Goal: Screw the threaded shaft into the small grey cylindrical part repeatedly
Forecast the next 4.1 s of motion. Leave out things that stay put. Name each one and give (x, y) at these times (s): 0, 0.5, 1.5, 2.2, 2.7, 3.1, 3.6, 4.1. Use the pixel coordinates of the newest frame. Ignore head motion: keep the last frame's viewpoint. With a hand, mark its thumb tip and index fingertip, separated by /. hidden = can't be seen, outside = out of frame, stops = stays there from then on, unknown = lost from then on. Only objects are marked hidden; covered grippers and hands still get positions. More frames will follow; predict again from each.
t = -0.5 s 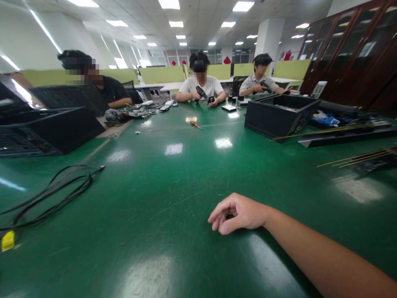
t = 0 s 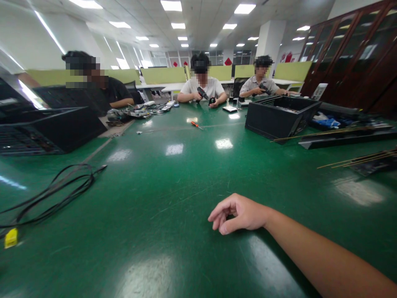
small grey cylindrical part: hidden (171, 236) (206, 218) stops
right hand: (221, 240)/(210, 223) (218, 242)/(207, 215) (219, 222)/(213, 214) (217, 223)/(213, 219) stops

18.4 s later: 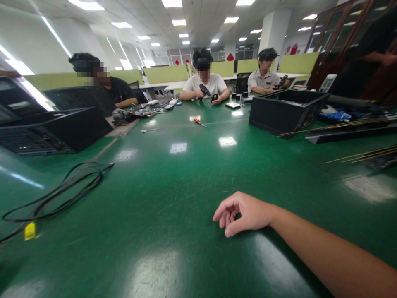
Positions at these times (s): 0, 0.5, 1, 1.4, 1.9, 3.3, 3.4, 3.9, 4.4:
small grey cylindrical part: hidden (189, 216) (208, 217) stops
dark threaded shaft with coil: hidden (197, 214) (224, 211) (223, 209) (224, 210) stops
right hand: (226, 242)/(215, 224) (222, 233)/(213, 204) (228, 224)/(216, 210) (223, 221)/(216, 210) (220, 219)/(215, 215) (220, 220)/(218, 217) stops

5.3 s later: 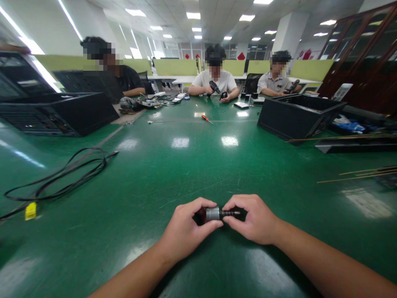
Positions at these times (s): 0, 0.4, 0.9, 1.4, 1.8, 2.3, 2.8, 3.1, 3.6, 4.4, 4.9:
small grey cylindrical part: (213, 214) (212, 213) (212, 212) (211, 212) (210, 211) (210, 210) stops
left hand: (219, 222)/(217, 210) (218, 222)/(216, 210) (217, 220)/(215, 208) (217, 220)/(216, 207) (216, 220)/(215, 206) (216, 219)/(214, 206) (215, 218)/(214, 206) stops
right hand: (227, 219)/(224, 217) (227, 218)/(224, 216) (228, 218)/(226, 216) (228, 218)/(227, 216) (229, 216)/(228, 215) (229, 216)/(228, 214) (230, 215)/(228, 214) (230, 214)/(229, 214) (230, 212)/(230, 213) (232, 212)/(233, 213) (233, 213)/(233, 214)

